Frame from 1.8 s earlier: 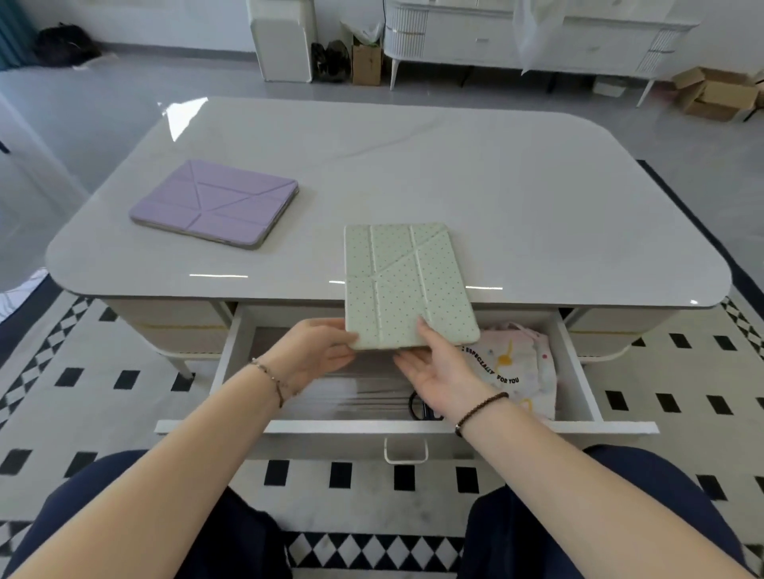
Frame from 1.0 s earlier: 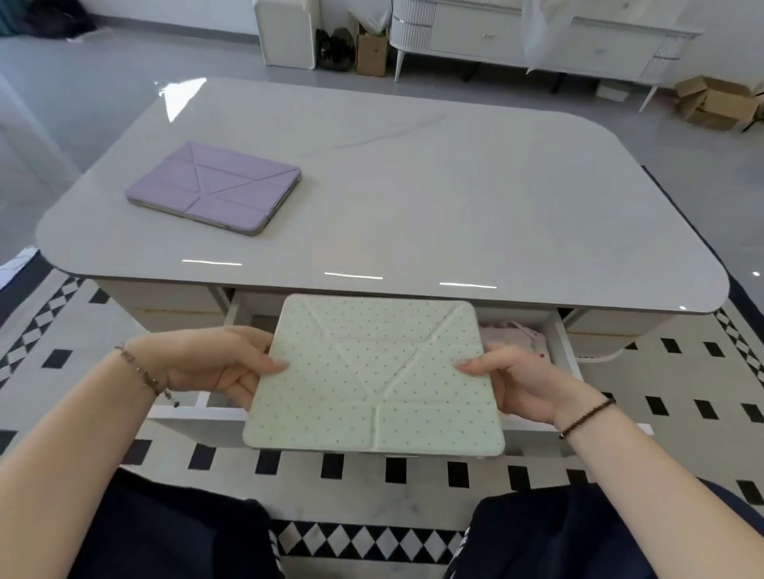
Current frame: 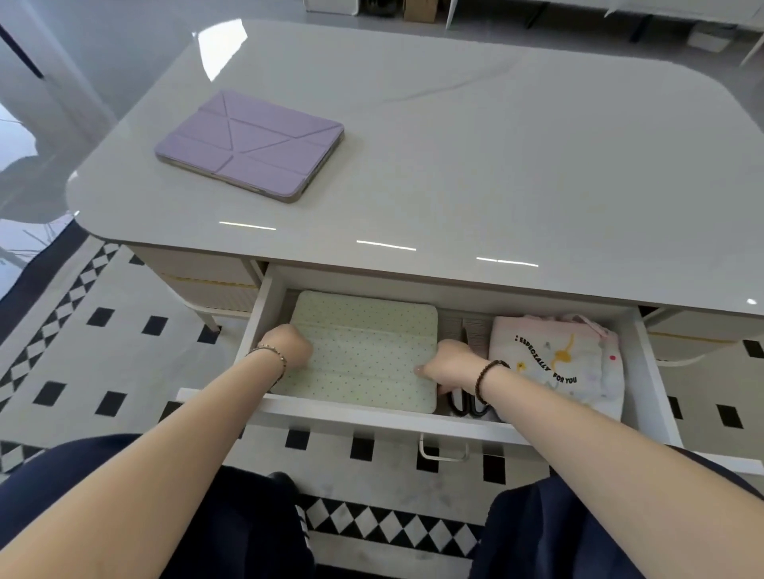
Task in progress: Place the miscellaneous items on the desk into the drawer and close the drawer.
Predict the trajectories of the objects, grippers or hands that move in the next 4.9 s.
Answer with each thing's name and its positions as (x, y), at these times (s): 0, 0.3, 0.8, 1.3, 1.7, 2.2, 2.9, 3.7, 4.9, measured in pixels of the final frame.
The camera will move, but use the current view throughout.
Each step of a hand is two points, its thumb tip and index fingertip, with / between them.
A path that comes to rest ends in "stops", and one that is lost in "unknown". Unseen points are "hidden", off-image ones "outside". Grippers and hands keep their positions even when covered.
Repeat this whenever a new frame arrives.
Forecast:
purple tablet case: (252, 143) (252, 143) (252, 143) (252, 143) (252, 143) (278, 161) (373, 225) (376, 253) (351, 340)
left hand: (292, 343)/(293, 351) (285, 343)/(281, 347) (292, 354)/(288, 350) (279, 209)/(274, 197) (213, 148)/(151, 136) (260, 179)/(185, 193) (292, 232)/(284, 251) (282, 241)/(276, 262) (274, 347)/(277, 329)
right hand: (414, 367)/(430, 372) (413, 366)/(434, 376) (415, 371)/(424, 375) (330, 258)/(322, 243) (273, 206)/(296, 155) (310, 224)/(334, 181) (454, 286)/(461, 260) (470, 261)/(468, 299) (423, 363)/(431, 384)

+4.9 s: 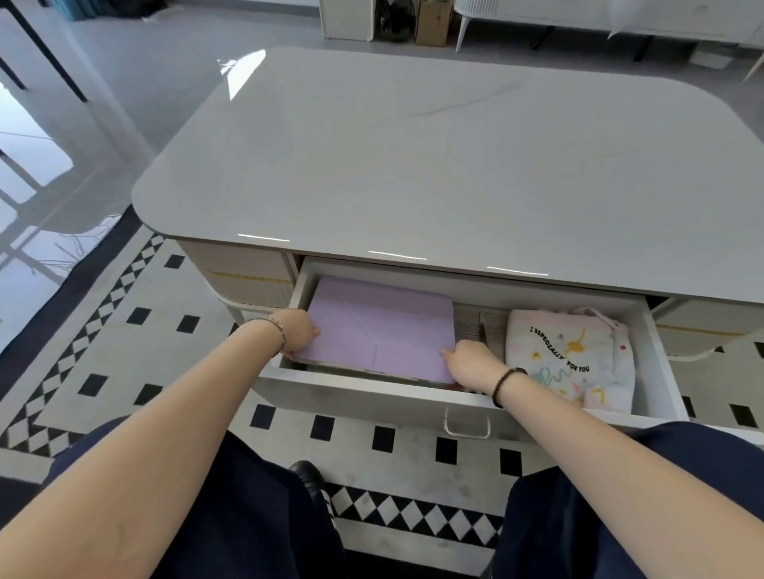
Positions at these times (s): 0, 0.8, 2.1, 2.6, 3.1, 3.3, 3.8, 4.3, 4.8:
purple tablet case: (380, 328) (383, 335) (396, 306) hidden hidden hidden hidden hidden hidden
white table drawer: (469, 370) (469, 370) (476, 347) (475, 313) (472, 298) (473, 295) (534, 196) hidden hidden
left hand: (310, 333)/(311, 320) (320, 340)/(316, 360) (420, 357)/(443, 307) (425, 295)/(424, 235) (399, 279)/(416, 237) (398, 279)/(412, 238) (513, 91)/(487, 13) outside unknown
right hand: (446, 350)/(454, 368) (439, 363)/(457, 380) (482, 368)/(481, 316) (477, 300)/(507, 241) (506, 286)/(504, 254) (504, 291)/(505, 254) (626, 88)/(653, 50) unknown

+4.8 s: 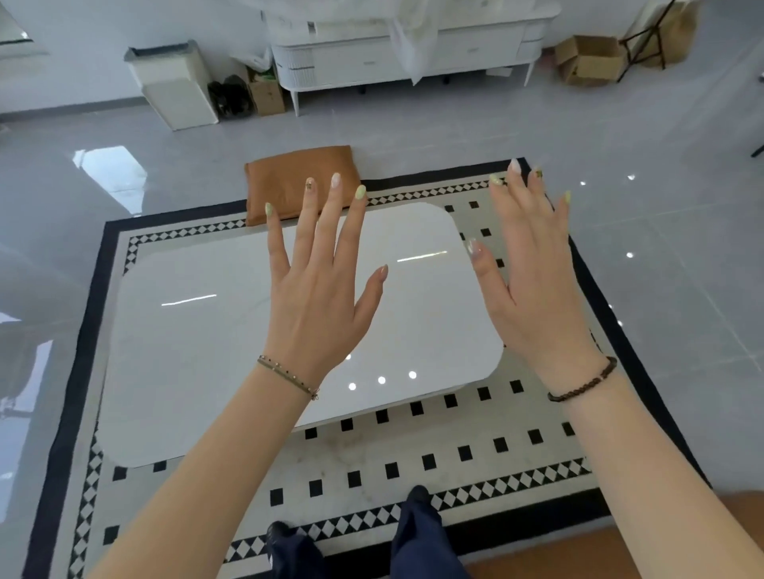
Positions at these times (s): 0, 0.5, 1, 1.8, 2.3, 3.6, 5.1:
left hand: (377, 256)/(349, 190) (601, 252)/(585, 187) (610, 151)/(588, 104) (662, 65)/(637, 25) (590, 19)/outside outside outside
right hand: (479, 235)/(500, 179) (723, 246)/(735, 196) (710, 149)/(712, 108) (763, 5)/outside outside outside outside

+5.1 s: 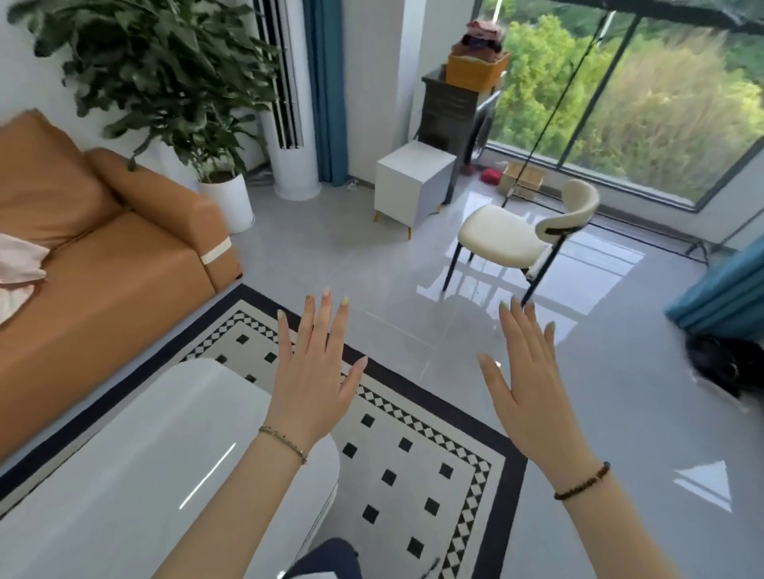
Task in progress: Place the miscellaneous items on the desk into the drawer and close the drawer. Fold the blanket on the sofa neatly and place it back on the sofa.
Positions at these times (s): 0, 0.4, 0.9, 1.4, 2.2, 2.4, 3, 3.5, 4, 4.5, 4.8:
pink floral blanket: (17, 272) (17, 272) (17, 272) (17, 272) (17, 272) (17, 272) (17, 272) (17, 272) outside outside outside
left hand: (360, 357)/(339, 303) (347, 223)/(326, 185) (291, 157)/(268, 125) (237, 133)/(198, 110) (134, 148)/(89, 136) (62, 133)/(10, 120) outside outside outside outside outside
right hand: (486, 354)/(505, 307) (424, 203)/(434, 169) (346, 125)/(346, 97) (275, 92)/(259, 72) (161, 119)/(138, 101) (94, 103)/(71, 84) outside outside outside outside outside

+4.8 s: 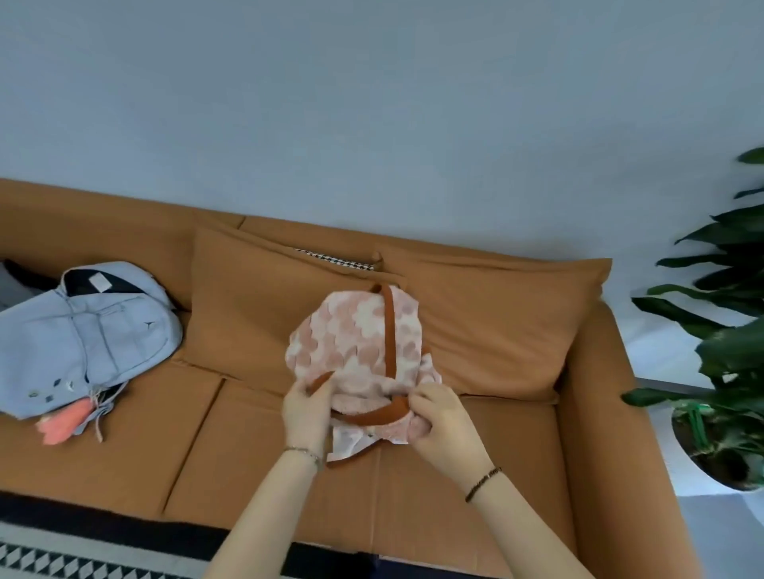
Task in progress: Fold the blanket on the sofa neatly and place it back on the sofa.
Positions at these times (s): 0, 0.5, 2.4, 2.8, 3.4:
pink floral blanket: (362, 358) (388, 427) (349, 489) (370, 487) (389, 508)
left hand: (340, 383)/(336, 391) (324, 401)/(301, 389) unknown
right hand: (418, 415)/(418, 424) (484, 468)/(473, 444) (392, 486)/(399, 498) (429, 495)/(387, 485) (444, 511)/(422, 520)

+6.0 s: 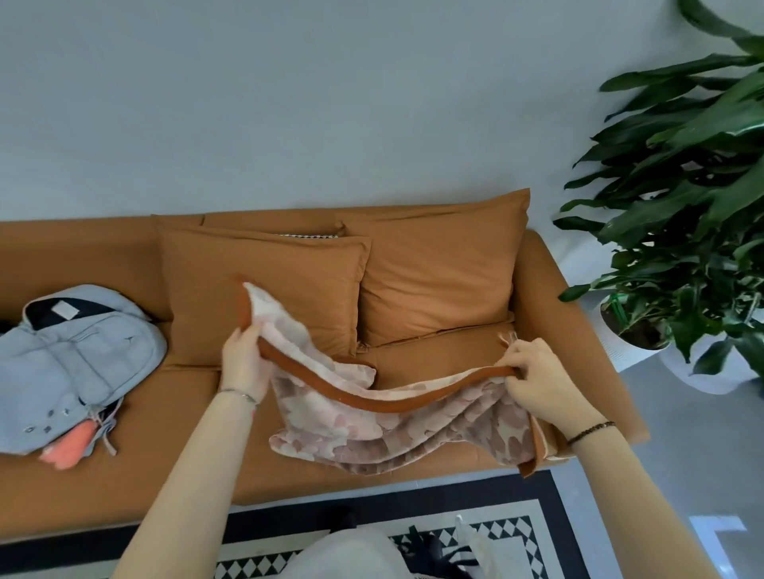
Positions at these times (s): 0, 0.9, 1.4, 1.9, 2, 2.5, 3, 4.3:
pink floral blanket: (382, 418) (388, 447) (396, 449) (407, 439) (411, 435) (383, 392) stops
left hand: (262, 321)/(267, 316) (432, 380)/(439, 375) (408, 394)/(429, 400) (436, 368)/(436, 361) (431, 347)/(434, 343) (361, 237)/(377, 229) (350, 278)/(356, 261) (257, 331)/(266, 307)
right hand: (510, 380)/(488, 377) (435, 364)/(419, 344) (424, 393)/(412, 371) (454, 376)/(437, 365) (448, 369)/(450, 350) (460, 405)/(443, 396) (492, 356)/(473, 353) (598, 343)/(576, 342)

